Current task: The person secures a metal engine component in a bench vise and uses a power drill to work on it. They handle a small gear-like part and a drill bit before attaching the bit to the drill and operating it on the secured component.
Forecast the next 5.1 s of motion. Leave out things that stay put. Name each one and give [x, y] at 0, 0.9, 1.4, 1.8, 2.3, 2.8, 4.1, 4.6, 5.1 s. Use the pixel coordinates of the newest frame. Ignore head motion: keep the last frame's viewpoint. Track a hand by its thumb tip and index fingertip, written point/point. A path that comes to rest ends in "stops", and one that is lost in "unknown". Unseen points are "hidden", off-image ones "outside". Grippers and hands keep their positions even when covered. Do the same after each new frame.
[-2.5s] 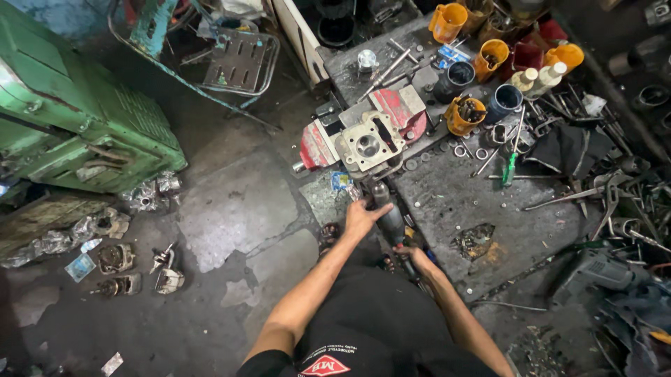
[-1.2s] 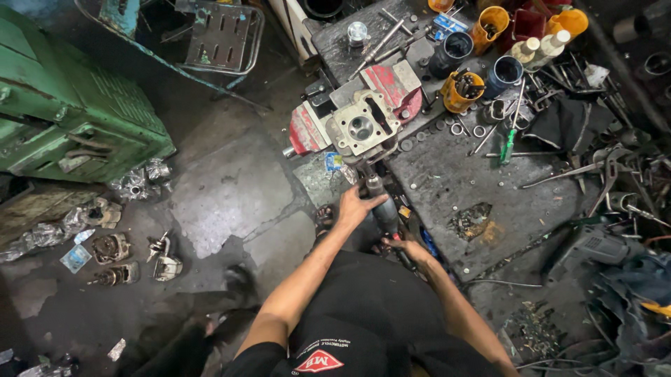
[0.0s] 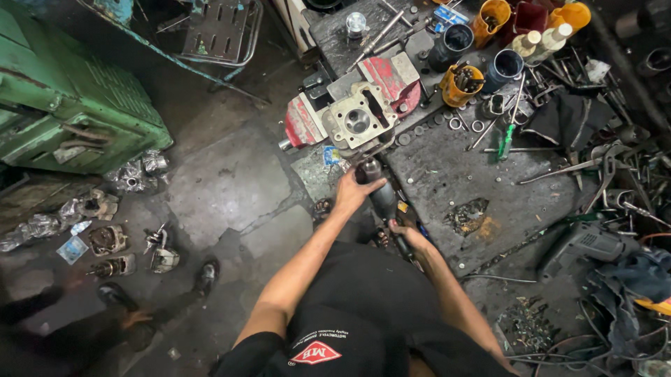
left hand: [383, 182]/[368, 165] [380, 178]/[365, 162] [380, 177]/[365, 163] [381, 175]/[365, 160] [385, 145]/[385, 147] [383, 142]/[384, 150] [380, 142]/[377, 135] [384, 154]/[382, 145] [390, 169]/[380, 162]
right hand: [388, 223]/[387, 217] [386, 217]/[385, 209] [387, 215]/[387, 208] [387, 215]/[387, 209] [386, 208]/[386, 205] [389, 212]/[387, 205] [391, 211]/[389, 204] stops

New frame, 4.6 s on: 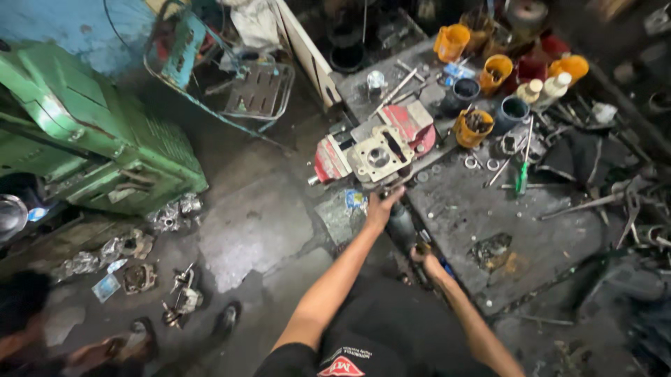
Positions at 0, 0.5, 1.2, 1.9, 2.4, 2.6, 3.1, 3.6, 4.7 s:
left hand: [400, 192]/[398, 185] [405, 207]/[396, 201] [405, 206]/[397, 199] [404, 205]/[394, 198] [403, 205]/[395, 198] [403, 205]/[395, 198] [402, 205]/[394, 198] [402, 204]/[394, 190] [407, 208]/[401, 196]
right hand: [406, 249]/[405, 246] [406, 243]/[404, 242] [408, 247]/[406, 237] [408, 246]/[406, 236] [408, 245]/[408, 231] [408, 246]/[407, 230] [406, 244]/[403, 230] [401, 241]/[398, 240] [405, 244]/[406, 238]

